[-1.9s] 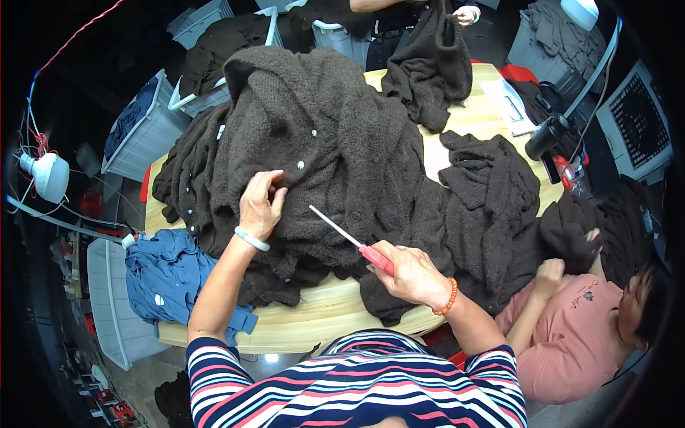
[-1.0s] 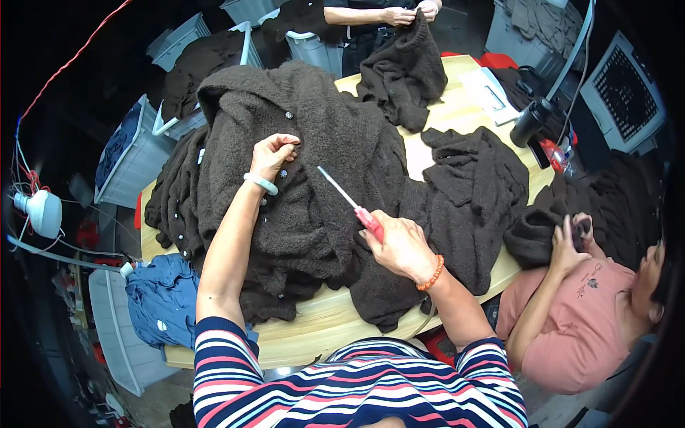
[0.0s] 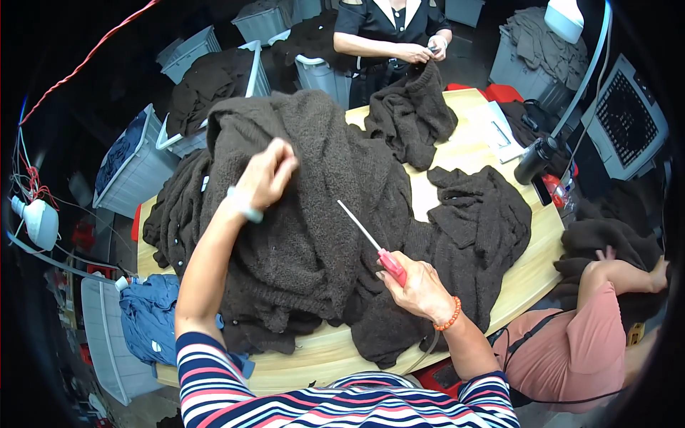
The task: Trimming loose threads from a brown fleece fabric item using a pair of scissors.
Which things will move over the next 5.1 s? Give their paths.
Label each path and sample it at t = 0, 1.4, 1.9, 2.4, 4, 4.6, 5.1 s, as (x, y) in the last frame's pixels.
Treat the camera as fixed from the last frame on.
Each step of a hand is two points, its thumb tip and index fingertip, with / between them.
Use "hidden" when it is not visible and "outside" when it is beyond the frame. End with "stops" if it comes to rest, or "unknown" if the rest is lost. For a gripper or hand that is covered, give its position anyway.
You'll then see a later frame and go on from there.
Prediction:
red-handled thread trimming tool: (382, 253) (362, 299) hidden hidden (433, 287) (404, 275) (367, 266)
brown fleece buttoned cardigan: (289, 203) (280, 209) (401, 217) (458, 235) stops
brown fleece buttoned cardigan: hidden hidden (258, 204) (258, 204) (261, 202) (226, 190) (230, 216)
left hand: (294, 165)/(287, 163) (219, 231)/(211, 212) (493, 322)/(499, 311) (280, 248)/(266, 223) (200, 196)/(202, 189) (156, 141)/(153, 125) (259, 301)/(261, 281)
right hand: (382, 276)/(384, 260) (374, 318)/(370, 302) (389, 238)/(391, 215) (493, 276)/(496, 281) (433, 311)/(436, 288) (406, 300)/(405, 277) (374, 292)/(369, 266)

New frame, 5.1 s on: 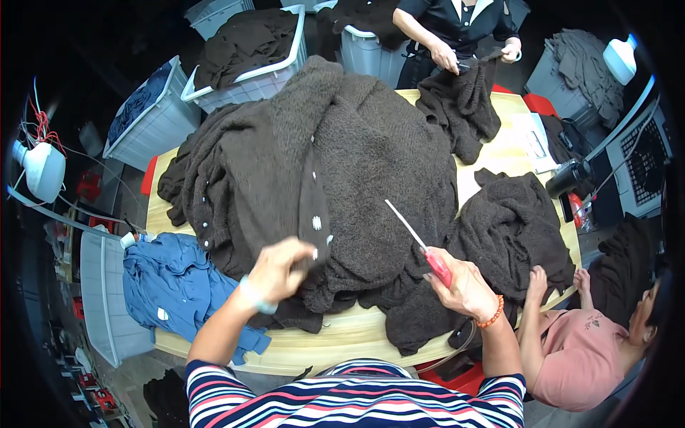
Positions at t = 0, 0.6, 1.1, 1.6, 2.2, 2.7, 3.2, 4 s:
red-handled thread trimming tool: (427, 251) (412, 260) (378, 237) (350, 267) (368, 321) (370, 333) (364, 270) (355, 292)
brown fleece buttoned cardigan: (280, 177) (295, 192) (297, 189) (295, 194) (292, 202) (291, 196) (302, 201) (298, 202)
left hand: (306, 275)/(314, 254) (256, 160)/(251, 155) (305, 172)/(292, 177) (305, 187)/(296, 202) (314, 249)/(313, 244) (316, 268)/(315, 261) (312, 203)/(308, 199) (305, 239)/(300, 229)
right hand: (430, 279)/(430, 251) (419, 284)/(416, 257) (385, 266)/(384, 238) (366, 289)/(367, 271) (382, 339)/(382, 320) (390, 346)/(386, 329) (372, 298)/(374, 278) (369, 315)/(371, 301)

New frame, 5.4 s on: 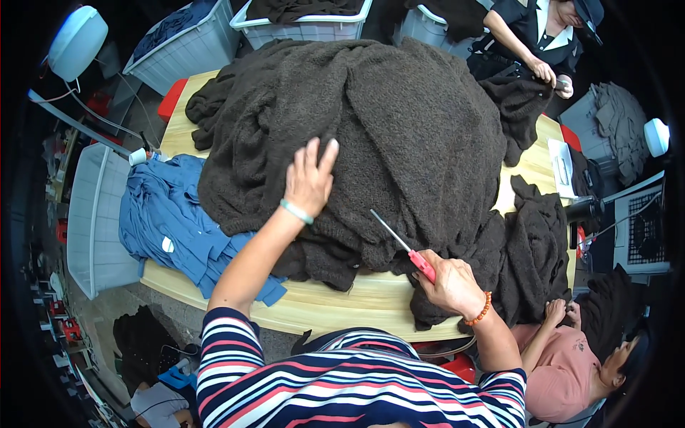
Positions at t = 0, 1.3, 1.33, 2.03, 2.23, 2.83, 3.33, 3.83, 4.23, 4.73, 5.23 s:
red-handled thread trimming tool: (412, 254) (422, 248) (421, 248) (405, 269) (398, 262) (407, 259) (389, 226) (381, 233) (399, 198) (373, 231) (373, 261)
brown fleece buttoned cardigan: (310, 155) (327, 155) (326, 155) (324, 155) (325, 154) (325, 152) (325, 149) (323, 148) (325, 139) (317, 147) (312, 150)
left hand: (322, 174)/(333, 146) (323, 243)/(340, 218) (321, 249)/(338, 225) (352, 203)/(354, 195) (352, 206)/(352, 191) (343, 192)/(318, 165) (340, 170)/(337, 160) (335, 165)/(329, 152) (354, 140)/(354, 137) (345, 155)/(346, 151) (333, 186)/(335, 180)
right hand: (419, 275)/(422, 260) (426, 269)/(428, 253) (426, 269)/(429, 253) (418, 287)/(420, 277) (415, 280)/(415, 268) (417, 279)/(416, 264) (402, 249)/(406, 238) (396, 256)/(398, 241) (406, 223)/(410, 212) (388, 252)/(392, 239) (393, 279)/(396, 267)

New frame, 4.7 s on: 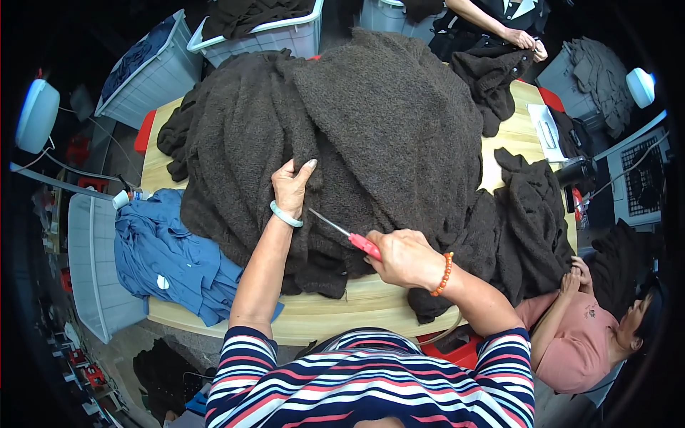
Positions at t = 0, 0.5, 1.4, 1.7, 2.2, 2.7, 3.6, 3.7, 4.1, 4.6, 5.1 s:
red-handled thread trimming tool: (352, 238) (357, 267) (358, 200) (354, 203) (365, 269) (378, 281) (375, 274) (377, 276) (395, 277) (389, 282) hidden
brown fleece buttoned cardigan: (284, 160) (279, 164) (279, 158) (282, 158) (279, 166) (272, 172) (262, 179) (265, 180) (269, 186) (261, 183) (458, 374)
left hand: (314, 163)/(314, 158) (308, 196)/(309, 189) (304, 160)/(306, 152) (306, 162)/(307, 154) (310, 210)/(309, 201) (325, 228)/(321, 218) (247, 234)/(228, 234) (246, 235)/(227, 235) (263, 226)/(246, 210) (245, 225)/(233, 203) (442, 419)/(471, 404)
right hand: (371, 256)/(373, 242) (380, 283)/(382, 270) (371, 223)/(378, 217) (368, 225)/(373, 211) (381, 286)/(382, 270) (397, 297)/(395, 284) (390, 292)/(387, 276) (390, 292)/(387, 277) (407, 294)/(406, 280) (405, 296)/(404, 283) (369, 306)/(359, 274)

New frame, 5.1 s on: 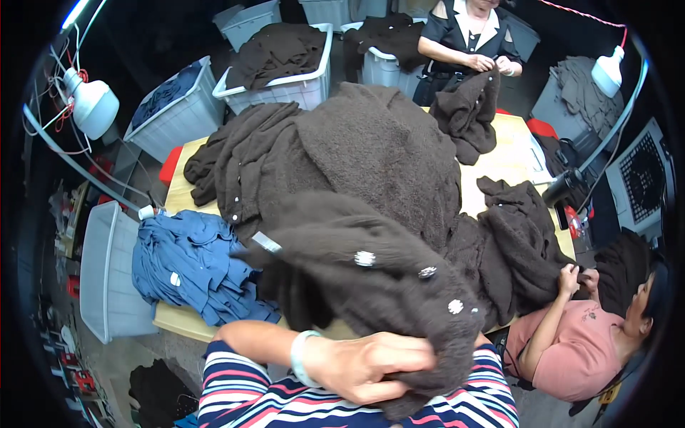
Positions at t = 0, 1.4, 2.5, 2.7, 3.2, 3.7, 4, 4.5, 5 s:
red-handled thread trimming tool: hidden (468, 250) (446, 229) (385, 203) (418, 120) (462, 199) (454, 219) (446, 277) (464, 264)
brown fleece buttoned cardigan: (369, 278) (532, 225) stops
brown fleece buttoned cardigan: (375, 150) (351, 168) (368, 169) (376, 165) (365, 172) (402, 186) (400, 187) (397, 193) (407, 193)
left hand: (398, 385)/(426, 367) (260, 226)/(255, 211) (356, 208)/(345, 195) (378, 224)/(373, 210) (376, 236)/(386, 220) (407, 228)/(411, 207) (432, 235)/(425, 216) (415, 235)/(414, 231) (441, 226)/(429, 212)
right hand: (342, 294)/(335, 268) (466, 270)/(464, 255) (445, 249)/(441, 230) (390, 227)/(382, 203) (406, 139)/(410, 143) (455, 213)/(457, 211) (450, 233)/(449, 234) (447, 291)/(450, 288) (462, 277)/(465, 271)

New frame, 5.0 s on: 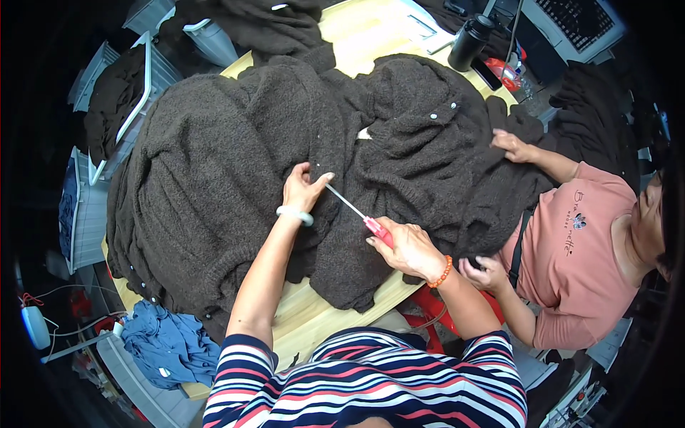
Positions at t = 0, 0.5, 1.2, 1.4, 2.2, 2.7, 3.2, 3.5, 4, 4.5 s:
red-handled thread trimming tool: (367, 220) (354, 211) (366, 175) (353, 185) (347, 255) (359, 300) (426, 185) (431, 206) (368, 270) (379, 223)
brown fleece buttoned cardigan: (268, 166) (268, 165) (271, 159) (262, 158) (257, 179) (265, 176) (248, 173) (249, 184) (262, 179) (265, 170)
brown fleece cardigan: (353, 257) (353, 257) (353, 257) (353, 257) (353, 257) (353, 257) (401, 159) (404, 130) (387, 134) (387, 134)
left hand: (327, 177)/(307, 165) (318, 173)/(312, 181) (322, 146)/(320, 148) (317, 151)/(316, 153) (305, 199)/(302, 192) (244, 173)/(241, 162) (201, 175)/(198, 166) (284, 214)/(272, 186) (327, 228)/(327, 217) (330, 160)/(319, 152)
right hand: (371, 240)/(374, 227) (362, 228)/(370, 222) (368, 194)/(377, 187) (359, 209)/(367, 203) (356, 275)/(364, 262) (367, 318)/(374, 307) (423, 202)/(434, 201) (423, 223)/(429, 214) (376, 287)/(382, 275) (382, 241)/(389, 231)

